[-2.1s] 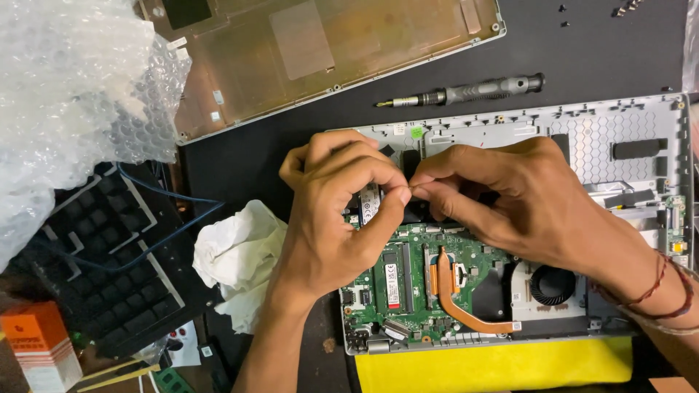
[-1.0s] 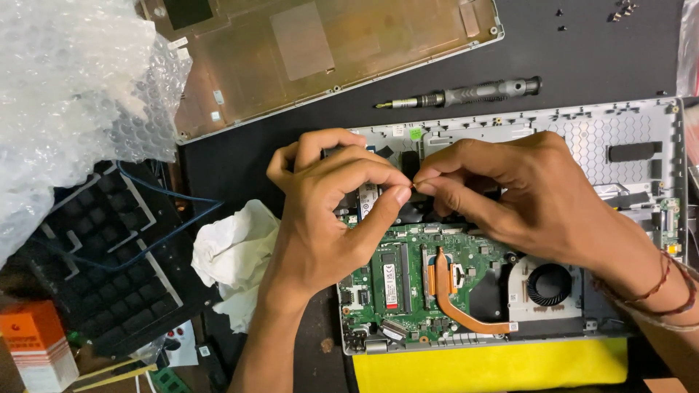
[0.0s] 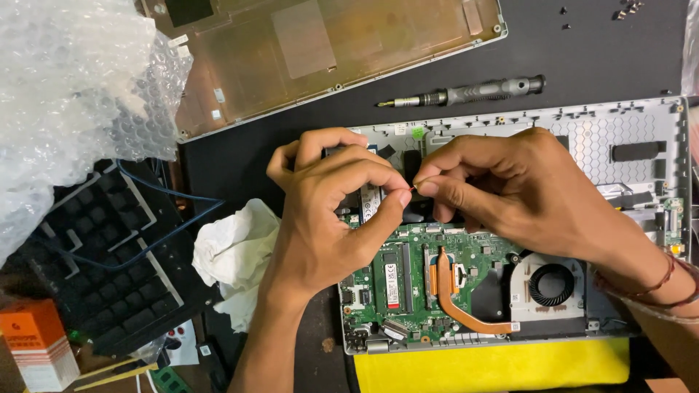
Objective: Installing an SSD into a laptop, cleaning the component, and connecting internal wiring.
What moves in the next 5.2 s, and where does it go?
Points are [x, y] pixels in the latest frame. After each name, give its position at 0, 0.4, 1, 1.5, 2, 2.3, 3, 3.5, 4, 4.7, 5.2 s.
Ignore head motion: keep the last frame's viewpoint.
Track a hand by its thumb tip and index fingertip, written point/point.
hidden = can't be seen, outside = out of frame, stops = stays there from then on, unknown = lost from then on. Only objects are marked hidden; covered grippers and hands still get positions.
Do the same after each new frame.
right hand: [427, 193]/[414, 188] [427, 195]/[415, 191] [422, 192]/[417, 186] [430, 197]/[422, 188] [427, 195]/[420, 187] [429, 195]/[422, 185] [430, 203]/[424, 189] [431, 203]/[422, 190] [423, 208]/[420, 190] [423, 202]/[422, 191] [426, 202]/[422, 188]

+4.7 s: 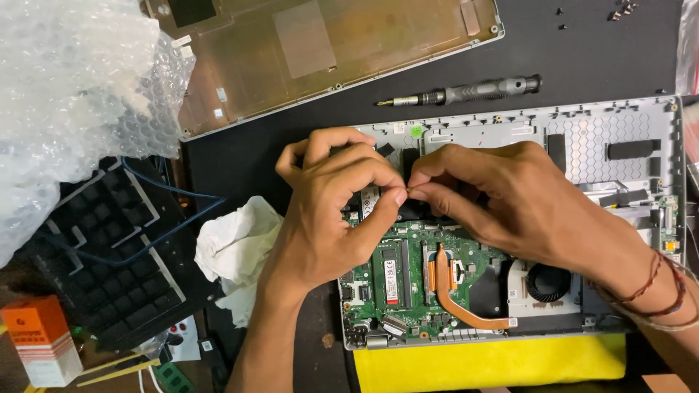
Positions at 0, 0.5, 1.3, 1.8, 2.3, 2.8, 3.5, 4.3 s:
left hand: [398, 193]/[393, 205] [403, 187]/[395, 203] [400, 190]/[397, 201] [407, 176]/[394, 190] [403, 173]/[397, 194] [407, 173]/[402, 194] [412, 193]/[405, 199] [402, 193]/[402, 171]
right hand: [421, 198]/[420, 187] [424, 198]/[420, 184] [423, 199]/[420, 184] [431, 185]/[422, 179] [426, 197]/[420, 184] [428, 194]/[421, 187] [426, 202]/[418, 201] [417, 193]/[408, 190]

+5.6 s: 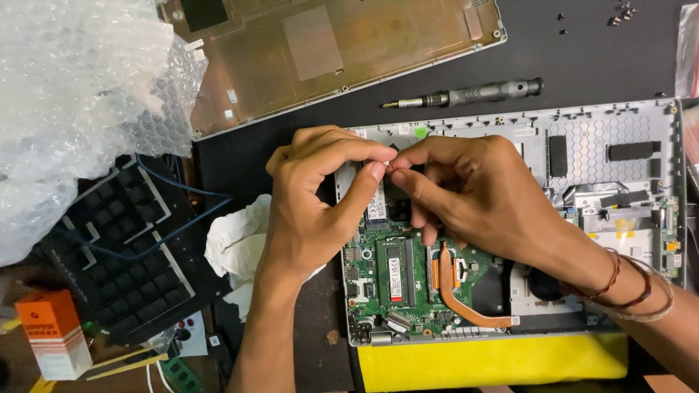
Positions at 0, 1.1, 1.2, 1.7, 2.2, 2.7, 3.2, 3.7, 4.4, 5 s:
thin red-black wire with small white connector: [388, 166] [396, 171] [396, 171] [398, 175] [396, 182] [394, 178] [396, 181] [395, 178] [396, 177] [395, 172]
left hand: [377, 168]/[391, 162] [391, 174]/[392, 176] [389, 173]/[389, 177] [394, 176]/[390, 183] [395, 179]/[387, 186] [386, 177]/[381, 186] [388, 181]/[383, 190] [387, 181]/[384, 187] [388, 175]/[383, 188] [391, 172]/[386, 181]
right hand: [396, 183]/[384, 182] [407, 184]/[400, 190] [405, 182]/[398, 192] [408, 186]/[396, 192] [406, 188]/[400, 199] [405, 183]/[408, 179] [407, 182]/[409, 182] [404, 183]/[409, 177] [406, 183]/[411, 181] [401, 188]/[395, 188]

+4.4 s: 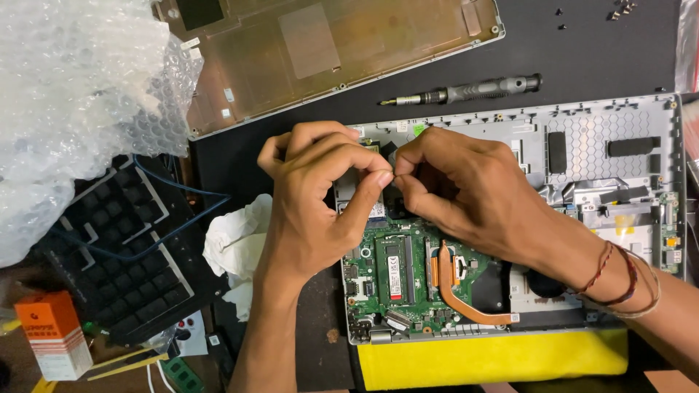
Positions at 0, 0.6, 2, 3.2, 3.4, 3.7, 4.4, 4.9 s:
thin red-black wire with small white connector: [393, 175] [392, 170] [393, 174] [391, 170] [391, 170] [394, 171] [408, 181] [408, 181]
left hand: [385, 173]/[380, 186] [388, 169]/[383, 179] [385, 172]/[388, 181] [385, 168]/[393, 159] [386, 169]/[394, 160] [390, 173]/[392, 158] [417, 196]/[410, 161] [428, 198]/[412, 186]
right hand: [403, 181]/[408, 178] [398, 186]/[392, 186] [398, 187]/[394, 189] [396, 182]/[393, 180] [398, 182]/[395, 180] [397, 181]/[393, 179] [444, 198]/[420, 184] [514, 230]/[481, 210]

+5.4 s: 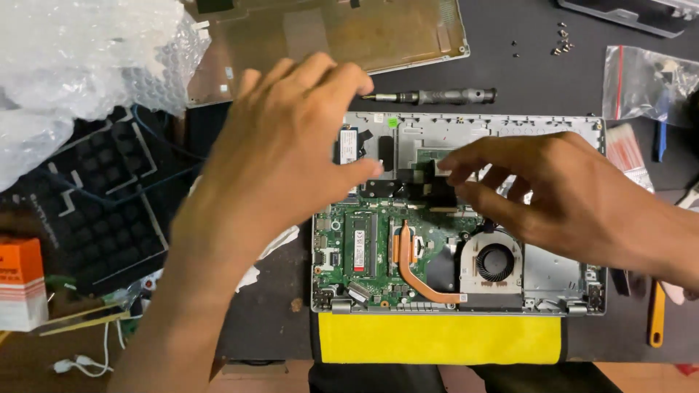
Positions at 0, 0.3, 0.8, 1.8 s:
left hand: [377, 170]/[364, 94] [365, 161]/[390, 98] [346, 227]/[334, 181] [364, 137]/[360, 142]
right hand: [466, 195]/[444, 170] [408, 164]/[397, 148] [378, 177]/[365, 159] [387, 156]/[373, 144]

